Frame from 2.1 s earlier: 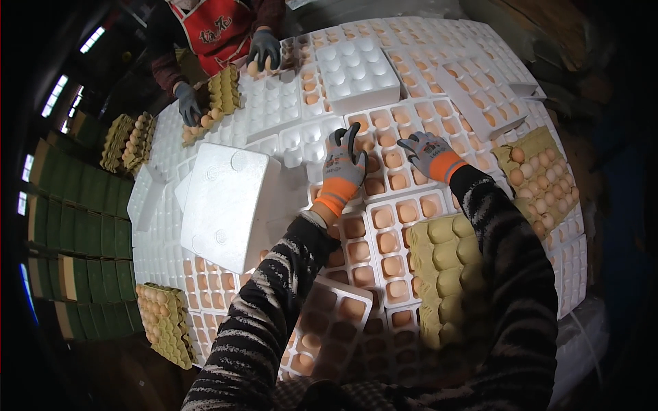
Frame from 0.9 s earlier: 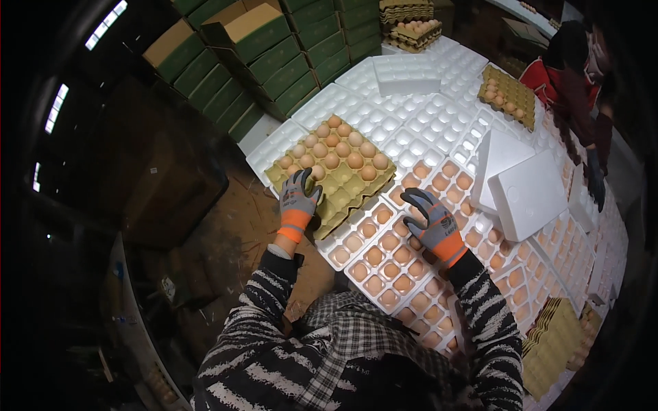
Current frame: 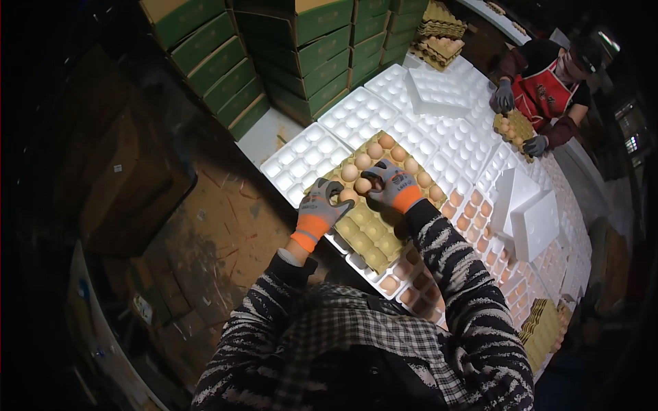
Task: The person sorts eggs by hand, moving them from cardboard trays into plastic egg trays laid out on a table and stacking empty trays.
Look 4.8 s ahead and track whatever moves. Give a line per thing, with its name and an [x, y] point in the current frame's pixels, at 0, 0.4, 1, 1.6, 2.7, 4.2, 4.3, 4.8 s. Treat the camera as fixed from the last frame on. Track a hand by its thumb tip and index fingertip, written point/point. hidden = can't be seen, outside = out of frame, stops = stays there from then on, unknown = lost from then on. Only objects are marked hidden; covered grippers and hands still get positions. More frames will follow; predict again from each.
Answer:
white foam egg tray: [536, 224] [536, 224] [536, 224] [536, 224] [580, 250] [556, 263] [564, 266] [565, 275]
handful of brown eggs: [342, 193] [333, 180] [483, 254] [524, 291] [496, 245] hidden hidden hidden
handful of brown eggs: [368, 180] [359, 162] [523, 264] [527, 240] hidden hidden hidden hidden
left hand: [344, 201]/[334, 183] [337, 192]/[330, 173] [482, 246]/[485, 240] [519, 293]/[524, 281] [490, 250]/[496, 238] [515, 247]/[524, 239] [518, 244]/[527, 229] [502, 217]/[498, 197]
right hand: [372, 187]/[366, 175] [353, 169]/[351, 168] [527, 262]/[516, 248] [518, 246]/[522, 240] [574, 268]/[581, 265] [530, 277]/[539, 264] [538, 284]/[546, 272] [544, 301]/[546, 295]

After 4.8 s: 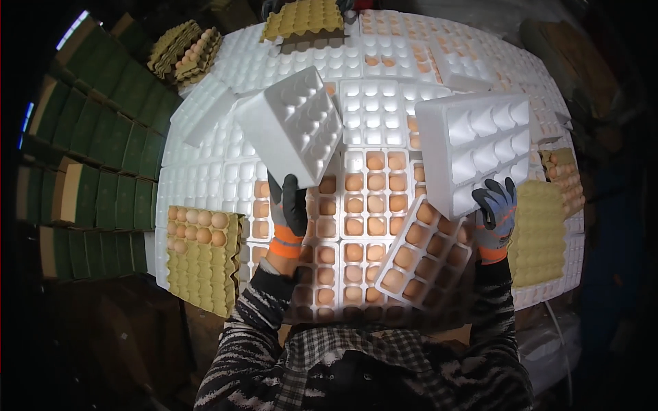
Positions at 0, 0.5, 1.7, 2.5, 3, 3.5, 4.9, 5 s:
white foam egg tray: [475, 152] [377, 197] [266, 244] [262, 266] [294, 263] stops
white foam egg tray: [291, 125] [340, 283] [340, 283] [340, 283] [389, 263] [373, 275] stops
handful of brown eggs: hidden hidden [175, 218] [175, 218] [175, 218] [175, 218] [171, 204] [178, 202]
handful of brown eggs: hidden hidden [212, 228] [212, 228] [212, 228] [212, 228] [216, 210] [225, 212]
left hand: [291, 177]/[282, 154] [314, 326]/[325, 314] [283, 327]/[289, 312] [271, 305]/[279, 284] [304, 310]/[313, 290] [213, 249]/[207, 228] [174, 208]/[176, 194] [179, 212]/[185, 200]
right hand: [484, 200]/[476, 194] [440, 236]/[427, 241] [311, 257]/[304, 257] [310, 292]/[292, 282] [422, 263]/[416, 237] [279, 259]/[266, 233] [219, 221]/[221, 197] [227, 222]/[234, 199]

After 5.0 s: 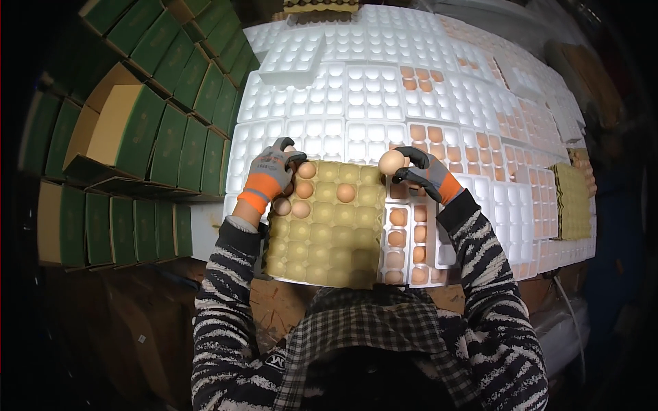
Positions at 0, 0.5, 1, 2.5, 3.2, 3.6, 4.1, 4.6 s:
handful of brown eggs: [290, 156] [325, 149] [381, 126] hidden hidden hidden hidden hidden
handful of brown eggs: [394, 162] [460, 138] [458, 124] [472, 137] hidden hidden hidden hidden
handful of brown eggs: hidden hidden [274, 184] [279, 184] [286, 205] [289, 167] [311, 145] [330, 137]
handful of brown eggs: hidden hidden [299, 200] [299, 200] [303, 192] [302, 205] [376, 150] [357, 150]
left hand: [289, 169]/[298, 155] [325, 161]/[325, 139] [384, 130]/[384, 119] [289, 187]/[274, 183] [283, 214]/[281, 193] [284, 177]/[279, 152] [312, 156]/[308, 135] [335, 127]/[336, 116]
right hand: [396, 173]/[391, 153] [455, 146]/[463, 133] [452, 125]/[450, 117] [472, 136]/[474, 130] [304, 195]/[303, 179] [301, 219]/[302, 199] [368, 146]/[375, 137] [362, 136]/[358, 124]

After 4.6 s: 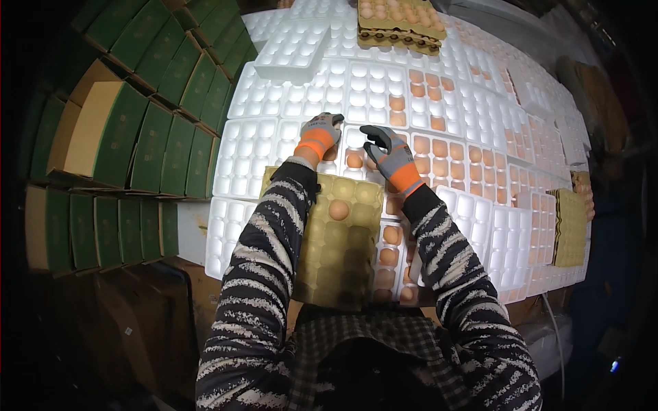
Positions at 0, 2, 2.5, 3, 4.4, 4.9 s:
yellow cardboard egg tray: [329, 238] [324, 168] [382, 153] [527, 178] [573, 231] [573, 231]
left hand: [338, 129]/[339, 117] [207, 234]/[187, 212] [253, 167]/[233, 151] [497, 161]/[486, 136] [378, 296]/[382, 279] [330, 287]/[334, 270]
right hand: [366, 145]/[363, 131] [585, 222]/[589, 224] [595, 198]/[599, 195] [538, 241]/[558, 214] [552, 221]/[564, 205] [355, 271]/[351, 258]

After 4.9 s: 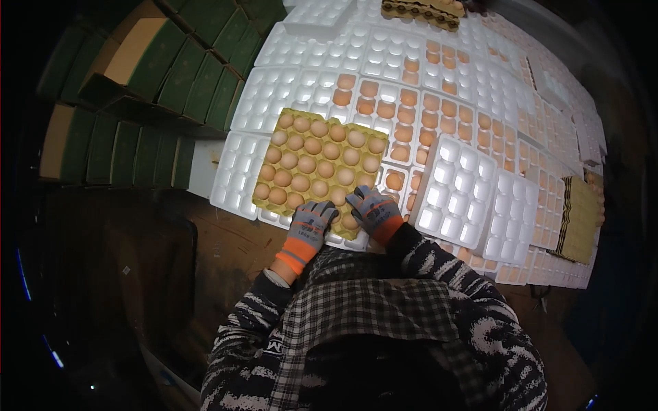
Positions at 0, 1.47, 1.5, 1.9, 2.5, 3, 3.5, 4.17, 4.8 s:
handful of brown eggs: [321, 213] [365, 136] [379, 132] [464, 94] [471, 75] hidden hidden hidden hidden
handful of brown eggs: [357, 199] [464, 119] [476, 117] [487, 103] [495, 85] [493, 106] [482, 127] hidden hidden
handful of brown eggs: hidden hidden hidden hidden hidden hidden hidden [333, 154] [321, 129]
handful of brown eggs: hidden hidden hidden hidden hidden hidden hidden [381, 147] [364, 136]
left hand: [328, 228]/[334, 209] [361, 150]/[363, 128] [373, 143]/[375, 121] [457, 99]/[462, 86] [470, 80]/[477, 67] [468, 94]/[475, 83] [345, 117]/[349, 104] [334, 160]/[337, 148] [324, 133]/[326, 120]
right hand: [355, 214]/[353, 200] [456, 128]/[459, 117] [472, 120]/[475, 112] [483, 110]/[480, 100] [494, 81]/[495, 74] [490, 100]/[492, 92] [485, 131]/[481, 119] [385, 155]/[382, 136] [360, 142]/[368, 130]

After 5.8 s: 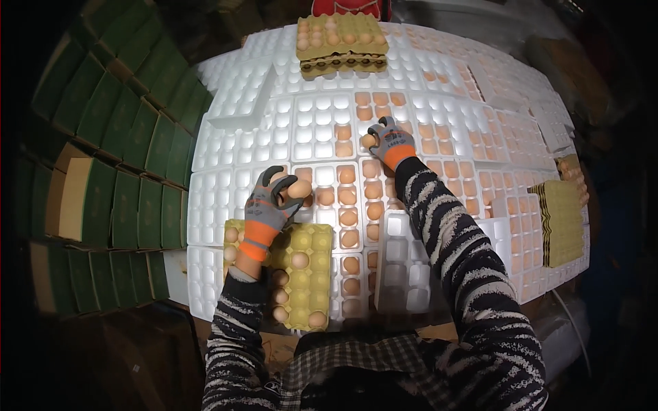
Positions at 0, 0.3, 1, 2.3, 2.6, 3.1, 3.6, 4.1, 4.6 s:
handful of brown eggs: [293, 186] [321, 146] [319, 134] [319, 134] [319, 134] hidden hidden hidden hidden
handful of brown eggs: hidden hidden hidden [210, 237] [229, 237] [248, 173] [271, 134] [263, 157] [263, 157]
handful of brown eggs: hidden hidden hidden [251, 245] [333, 175] [303, 140] stops
handful of brown eggs: hidden hidden hidden [298, 260] [298, 260] [298, 260] [298, 260] [301, 262] [297, 278]
handful of brown eggs: hidden hidden hidden [258, 274] [258, 274] [258, 274] [261, 275] [263, 276] [263, 289]
left hand: [298, 200]/[294, 178] [321, 147]/[322, 133] [273, 141]/[275, 130] [222, 230]/[224, 216] [236, 246]/[238, 226] [258, 179]/[255, 163] [282, 130]/[281, 118] [266, 283]/[269, 268] [266, 295]/[267, 281]
right hand: [371, 145]/[373, 131] [361, 132]/[357, 119] [363, 144]/[357, 126] [258, 251]/[249, 235] [334, 183]/[337, 167] [305, 148]/[302, 134] [326, 250]/[314, 224] [301, 270]/[294, 252] [296, 291]/[280, 272]

